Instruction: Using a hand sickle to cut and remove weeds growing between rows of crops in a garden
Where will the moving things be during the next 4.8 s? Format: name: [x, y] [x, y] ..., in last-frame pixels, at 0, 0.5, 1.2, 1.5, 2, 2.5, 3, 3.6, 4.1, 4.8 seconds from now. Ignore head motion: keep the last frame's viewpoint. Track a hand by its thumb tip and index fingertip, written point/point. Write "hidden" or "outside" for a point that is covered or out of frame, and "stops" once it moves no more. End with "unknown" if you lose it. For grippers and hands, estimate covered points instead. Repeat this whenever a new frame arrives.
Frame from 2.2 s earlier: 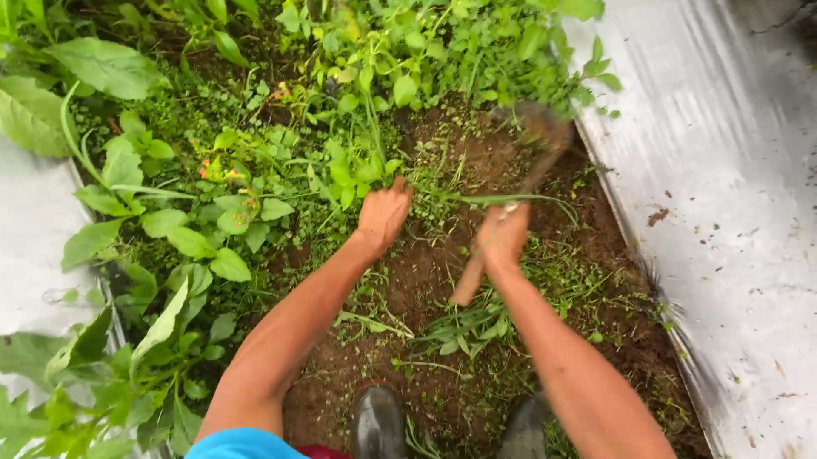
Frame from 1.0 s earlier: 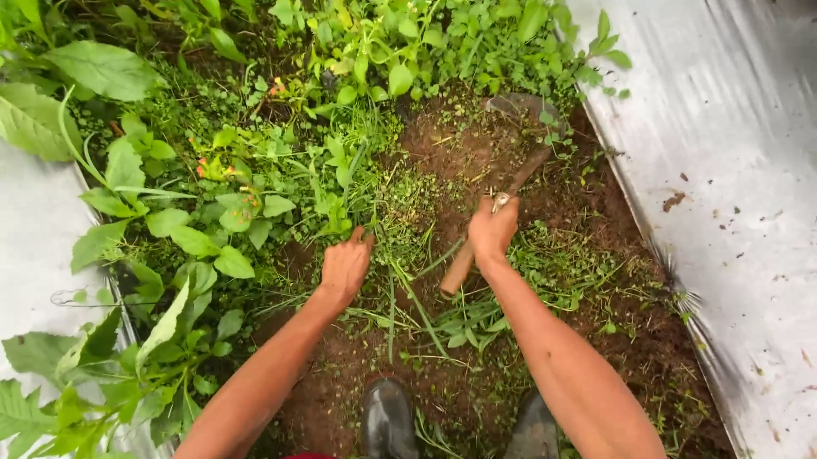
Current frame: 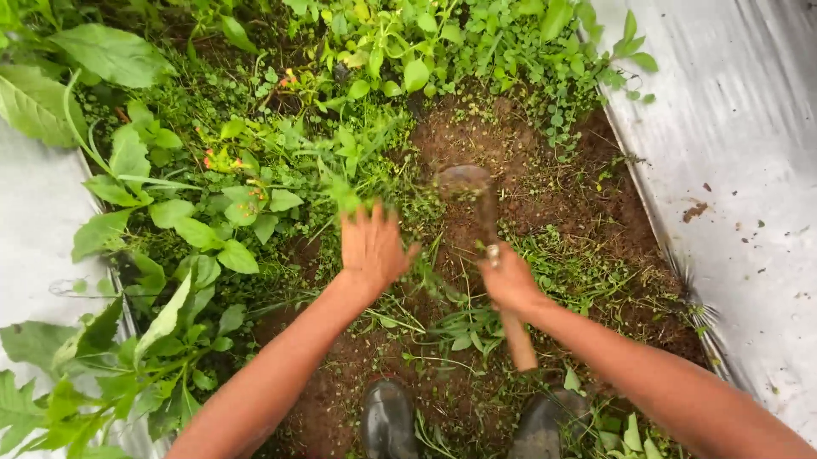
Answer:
hand sickle with wooden handle: [490, 237] [507, 238] [470, 149] [456, 199] [463, 269] [444, 304] [495, 249] [448, 255] [423, 252] [430, 181]
bunch of green weeds and grass: [364, 185] [366, 159] [361, 151] [362, 187] [391, 290] [392, 317] [407, 312] [398, 311] [389, 311] [386, 300]
left hand: [422, 245]/[390, 209] [398, 210]/[391, 160] [367, 179]/[368, 174] [353, 202]/[359, 197] [355, 305]/[365, 297] [369, 351]/[368, 332] [383, 340]/[375, 325] [385, 338]/[376, 322] [373, 349]/[367, 342] [387, 344]/[377, 335]
right hand: [474, 271]/[484, 264] [494, 262]/[495, 264] [450, 171]/[450, 171] [443, 220]/[444, 222] [466, 294]/[464, 292] [453, 338]/[455, 329] [490, 275]/[495, 273] [452, 283]/[452, 280] [432, 278]/[435, 276] [419, 209]/[420, 204]

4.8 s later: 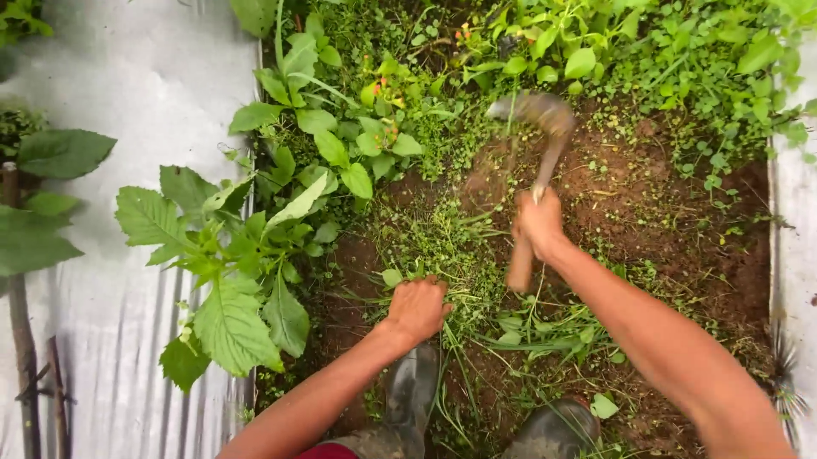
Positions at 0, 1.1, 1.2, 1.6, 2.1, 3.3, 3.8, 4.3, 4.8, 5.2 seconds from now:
hand sickle with wooden handle: [544, 176] [520, 218] [517, 264] [559, 256] [599, 261] [704, 346] [734, 375] [719, 379] [684, 359] [696, 370]
bunch of green weeds and grass: [460, 270] [458, 270] [458, 278] [476, 270] [495, 281] [591, 290] [612, 280] [622, 293] [604, 299] [600, 298]
left hand: [447, 309]/[439, 298] [460, 323]/[449, 315] [461, 321]/[451, 316] [475, 308]/[468, 284] [467, 314]/[468, 259] [606, 296]/[566, 255] [622, 272]/[600, 260] [639, 289]/[607, 253] [624, 277]/[584, 249] [620, 268]/[579, 247]
right hand: [522, 199]/[524, 194] [514, 244]/[513, 241] [530, 292]/[526, 287] [559, 283]/[558, 276] [593, 281]/[581, 283] [721, 403]/[709, 358] [720, 442]/[701, 396] [714, 436]/[710, 390] [657, 405]/[684, 374] [674, 419]/[690, 385]

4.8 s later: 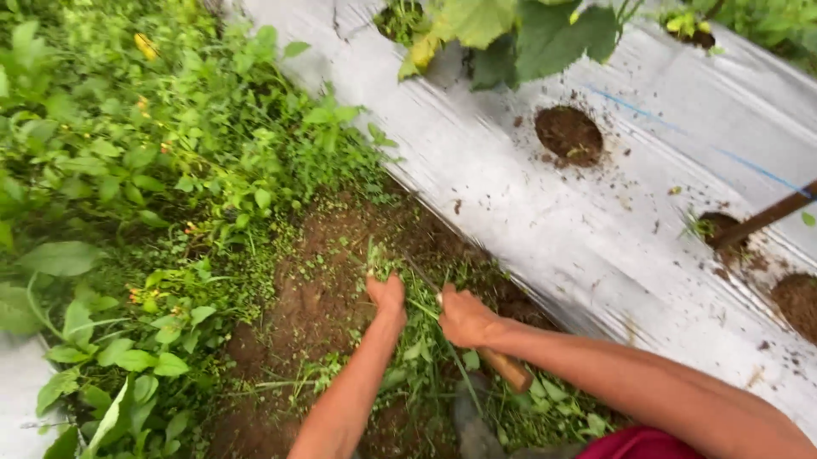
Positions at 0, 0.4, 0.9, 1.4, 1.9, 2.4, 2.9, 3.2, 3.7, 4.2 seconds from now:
hand sickle with wooden handle: [433, 289] [432, 290] [433, 276] [436, 267] [437, 280] [399, 250] [448, 252] [428, 276] [433, 287] [420, 284]
bunch of green weeds and grass: [406, 296] [405, 297] [399, 309] [398, 290] [398, 276] [383, 288] [383, 307] [393, 306] stops
left hand: [397, 275]/[373, 279] [391, 272]/[371, 280] [361, 293]/[344, 308] [383, 263]/[363, 269] [396, 260]/[376, 250] [417, 303]/[407, 288] [326, 260]/[314, 284] [336, 260]/[351, 260] [351, 250]/[363, 253] [352, 266]/[361, 266]
right hand: [439, 326]/[448, 296] [442, 324]/[445, 300] [450, 310]/[445, 296] [449, 303]/[451, 278] [456, 316]/[451, 292] [416, 291]/[414, 258] [455, 286]/[458, 262] [440, 306]/[433, 297] [446, 315]/[438, 311] [437, 315]/[434, 313]

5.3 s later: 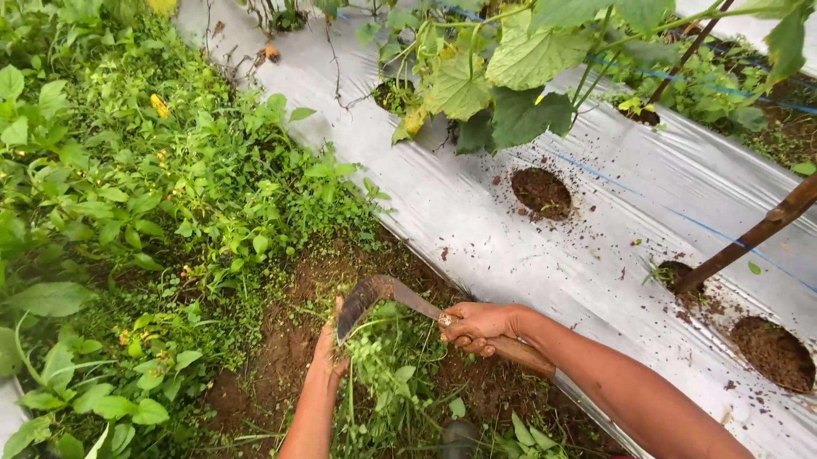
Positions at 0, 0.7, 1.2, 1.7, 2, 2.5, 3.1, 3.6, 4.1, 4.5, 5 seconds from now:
hand sickle with wooden handle: [430, 311] [456, 243] [422, 290] [409, 302] [425, 288] [438, 295] [442, 293] [434, 308] [432, 331] [418, 264] [385, 241]
bunch of green weeds and grass: [387, 351] [378, 341] [357, 295] [378, 331] [389, 339] [393, 338] [390, 338] [412, 369] stops
small clump of leafy weeds: hidden hidden hidden hidden hidden hidden hidden hidden [359, 205] [333, 212] [321, 225]
left hand: [363, 274]/[363, 285] [360, 291]/[352, 306] [367, 270]/[346, 256] [380, 311]/[369, 281] [369, 310]/[351, 318] [386, 336]/[363, 334] [407, 346]/[379, 335] [349, 333]/[349, 325] [381, 224]/[382, 201] [356, 222]/[356, 222] [340, 239]/[341, 238]
right hand: [446, 338]/[439, 333] [457, 273]/[461, 255] [433, 327]/[433, 304] [425, 336]/[424, 307] [436, 321]/[437, 294] [450, 325]/[447, 304] [457, 323]/[454, 306] [448, 339]/[448, 328] [438, 356]/[442, 343] [414, 288]/[413, 278] [384, 260]/[385, 247]

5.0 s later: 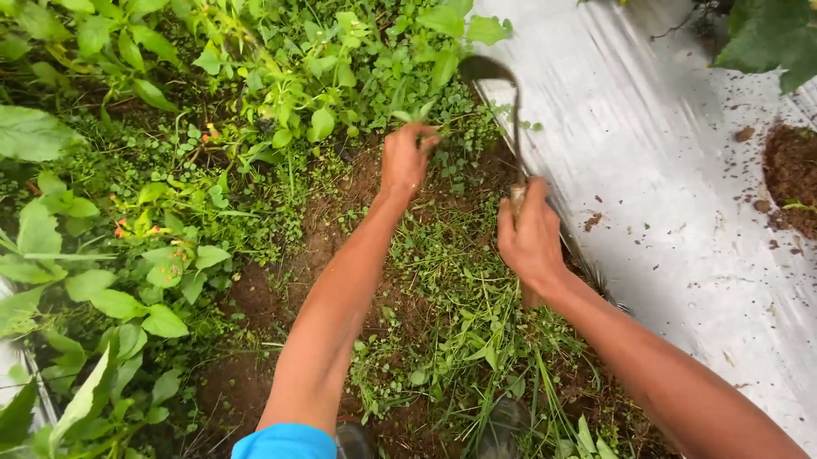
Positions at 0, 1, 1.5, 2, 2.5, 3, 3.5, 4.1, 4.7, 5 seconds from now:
hand sickle with wooden handle: [520, 179] [514, 303] [522, 294] [539, 209] [498, 158] [500, 135] [488, 155] [496, 229] [511, 150] [441, 169]
small clump of leafy weeds: [419, 115] [463, 118] [418, 124] [413, 58] [414, 73] [406, 82] [390, 117] [392, 143] [389, 56] [359, 67]
left hand: [440, 142]/[439, 140] [500, 120]/[467, 97] [407, 135]/[402, 111] [419, 103]/[425, 84] [422, 116]/[429, 101] [412, 138]/[425, 114] [404, 160]/[402, 143] [390, 173]/[390, 153] [386, 89]/[416, 38] [370, 99]/[377, 88]
right hand: [508, 207]/[514, 187] [509, 331]/[511, 322] [516, 324]/[518, 320] [516, 231]/[521, 231] [485, 187]/[489, 174] [484, 164]/[489, 151] [475, 184]/[480, 171] [487, 259]/[490, 249] [485, 173]/[496, 164] [429, 193]/[432, 187]

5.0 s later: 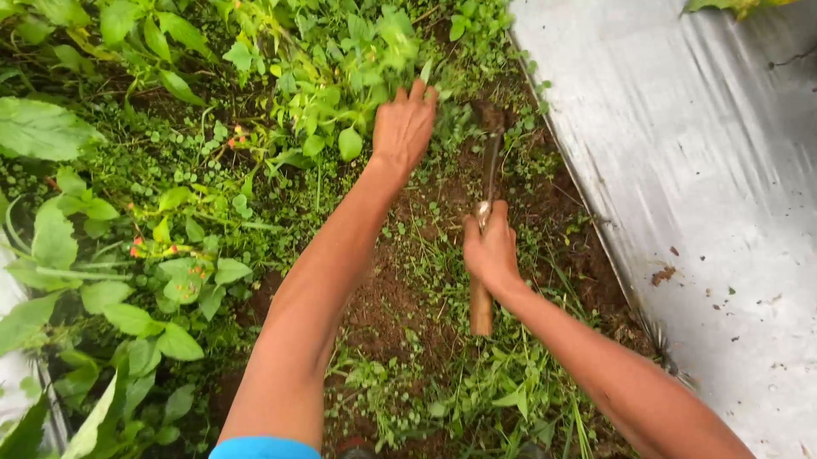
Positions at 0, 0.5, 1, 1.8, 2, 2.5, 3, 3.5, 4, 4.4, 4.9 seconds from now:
hand sickle with wooden handle: [486, 198] [459, 199] [438, 246] [419, 157] [417, 203] [443, 318] [506, 284] [506, 287] [505, 294] [504, 331] [504, 331]
small clump of leafy weeds: [402, 70] [362, 116] [319, 153] [299, 159] [297, 176] [331, 297] [358, 322] hidden hidden hidden hidden
long wooden stick: hidden hidden hidden hidden hidden hidden hidden hidden [295, 83] [404, 185] [414, 87]
left hand: [411, 108]/[420, 95] [397, 141]/[403, 135] [344, 190]/[350, 186] [300, 210]/[305, 183] [294, 229]/[301, 211] [310, 346]/[334, 330] [377, 151]/[344, 144] [349, 146]/[353, 154] [364, 197]/[349, 198] [531, 432]/[493, 385] [433, 362]/[424, 357]
right hand: [470, 223]/[474, 217] [445, 223]/[450, 216] [431, 268]/[425, 271] [401, 175]/[411, 167] [404, 228]/[408, 224] [440, 348]/[441, 347] [492, 313]/[490, 311] [492, 312]/[490, 315] [485, 327]/[491, 317] [432, 299]/[446, 276] [600, 393]/[598, 381]

